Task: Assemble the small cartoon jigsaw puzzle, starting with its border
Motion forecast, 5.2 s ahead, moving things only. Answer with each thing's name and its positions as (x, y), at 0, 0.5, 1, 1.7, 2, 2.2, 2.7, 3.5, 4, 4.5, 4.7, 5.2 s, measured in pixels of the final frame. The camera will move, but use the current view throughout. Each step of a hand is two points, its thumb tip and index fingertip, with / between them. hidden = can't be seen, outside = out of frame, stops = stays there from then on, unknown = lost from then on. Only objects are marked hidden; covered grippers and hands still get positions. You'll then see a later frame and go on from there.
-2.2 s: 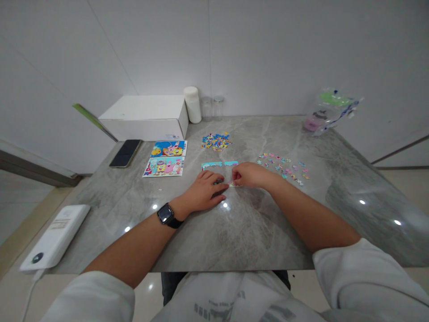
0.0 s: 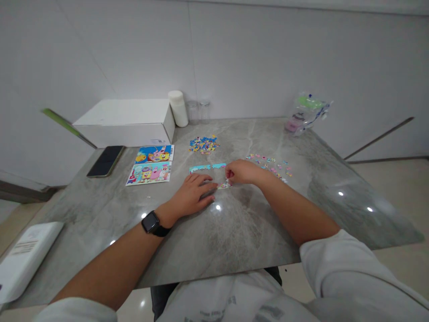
small puzzle edge piece: hidden hidden hidden hidden (269, 189) (269, 190) (267, 190) (211, 164) (216, 170) (211, 188) stops
left hand: (214, 198)/(217, 187) (207, 188)/(211, 181) (204, 184)/(207, 178) (203, 183)/(205, 179) (203, 183)/(205, 179) (203, 183)/(205, 179) (202, 183)/(205, 173) (200, 182)/(203, 176) (199, 183)/(203, 178) (204, 191)/(206, 191) stops
right hand: (232, 181)/(228, 179) (268, 147)/(267, 148) (285, 163)/(283, 163) (277, 172)/(276, 173) (270, 183)/(272, 184) (270, 191)/(270, 188) (269, 193)/(269, 191) (211, 167)/(211, 163) (218, 169)/(215, 169) (214, 186)/(212, 187) (214, 185)/(212, 186) (215, 181)/(212, 182)

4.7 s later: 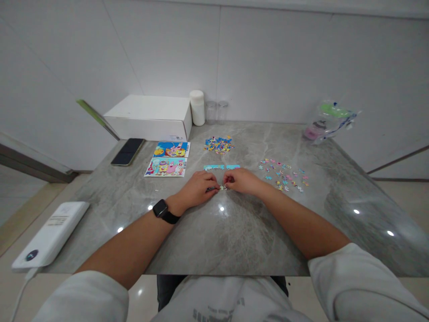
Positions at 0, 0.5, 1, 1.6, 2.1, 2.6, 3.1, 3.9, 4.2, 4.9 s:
left hand: (218, 190)/(219, 191) (218, 190)/(219, 191) (221, 191)/(224, 189) (221, 190)/(225, 191) (221, 190)/(225, 191) (222, 190)/(225, 190) (219, 190)/(228, 189) (221, 191)/(228, 191) (219, 191)/(229, 191) (213, 181)/(216, 177)
right hand: (227, 185)/(225, 186) (228, 181)/(226, 182) (235, 188)/(233, 185) (234, 188)/(233, 186) (233, 188)/(231, 186) (232, 188)/(230, 186) (243, 179)/(240, 178) (243, 186)/(240, 182) stops

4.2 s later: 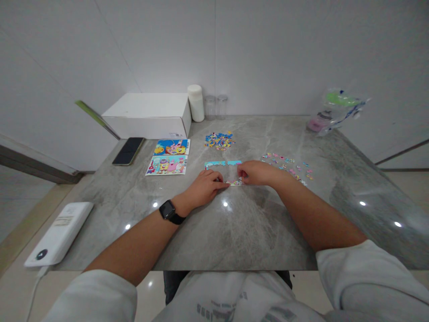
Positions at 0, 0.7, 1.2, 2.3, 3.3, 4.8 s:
left hand: (220, 188)/(230, 187) (214, 178)/(217, 174) (208, 185)/(210, 178) (209, 186)/(210, 181) (203, 173)/(204, 170) (204, 172)/(209, 169)
right hand: (245, 181)/(240, 177) (245, 180)/(240, 177) (244, 181)/(242, 173) (244, 184)/(241, 174) (241, 171)/(241, 168) (241, 164)/(238, 162)

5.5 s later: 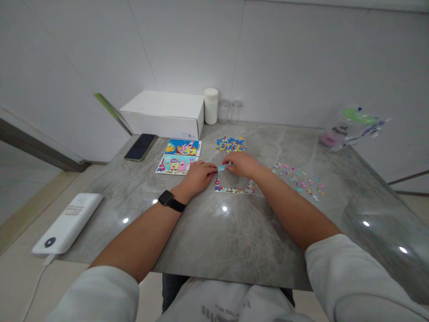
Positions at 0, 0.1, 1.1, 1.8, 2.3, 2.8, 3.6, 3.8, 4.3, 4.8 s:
left hand: (214, 174)/(220, 172) (213, 174)/(220, 173) (215, 174)/(219, 174) (216, 175)/(218, 177) (217, 180)/(218, 176) stops
right hand: (227, 168)/(224, 166) (224, 170)/(221, 167) (220, 174)/(221, 172) (220, 176)/(220, 174) (220, 175)/(220, 173) (219, 176)/(220, 173) (242, 154)/(239, 154) (247, 164)/(244, 163) (242, 170)/(241, 168) (241, 171)/(240, 169)

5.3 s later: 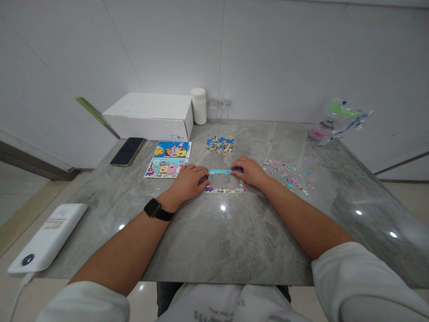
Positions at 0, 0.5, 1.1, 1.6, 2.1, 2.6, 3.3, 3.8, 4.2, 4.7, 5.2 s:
right hand: (232, 173)/(230, 170) (230, 173)/(230, 172) (233, 175)/(231, 171) (238, 174)/(235, 173) (236, 174)/(234, 174) (236, 174)/(234, 173) (244, 167)/(237, 167) (239, 173)/(236, 172) (239, 173)/(235, 170) (273, 140)/(275, 122) (307, 166)/(306, 160)

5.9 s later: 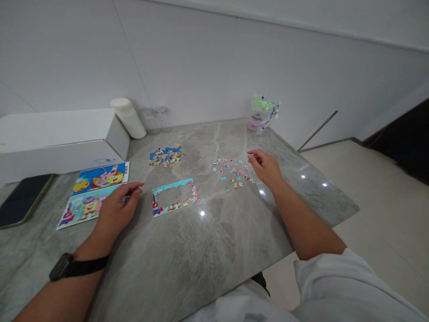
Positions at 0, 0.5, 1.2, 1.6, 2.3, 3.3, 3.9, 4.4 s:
small pastel puzzle piece: hidden hidden (255, 168) (257, 166) (256, 166) (234, 175) (237, 168) (245, 166)
left hand: (140, 190)/(143, 186) (138, 190)/(141, 186) (140, 191)/(143, 186) (140, 192)/(143, 187) (154, 192)/(157, 182) (233, 198)/(229, 194) (234, 199)/(232, 193) (235, 196)/(233, 197)
right hand: (249, 157)/(247, 155) (265, 147)/(256, 149) (262, 157)/(258, 151) (258, 167)/(257, 165) (257, 167)/(260, 169) (235, 180)/(233, 178) (238, 171)/(236, 171) (246, 167)/(245, 169)

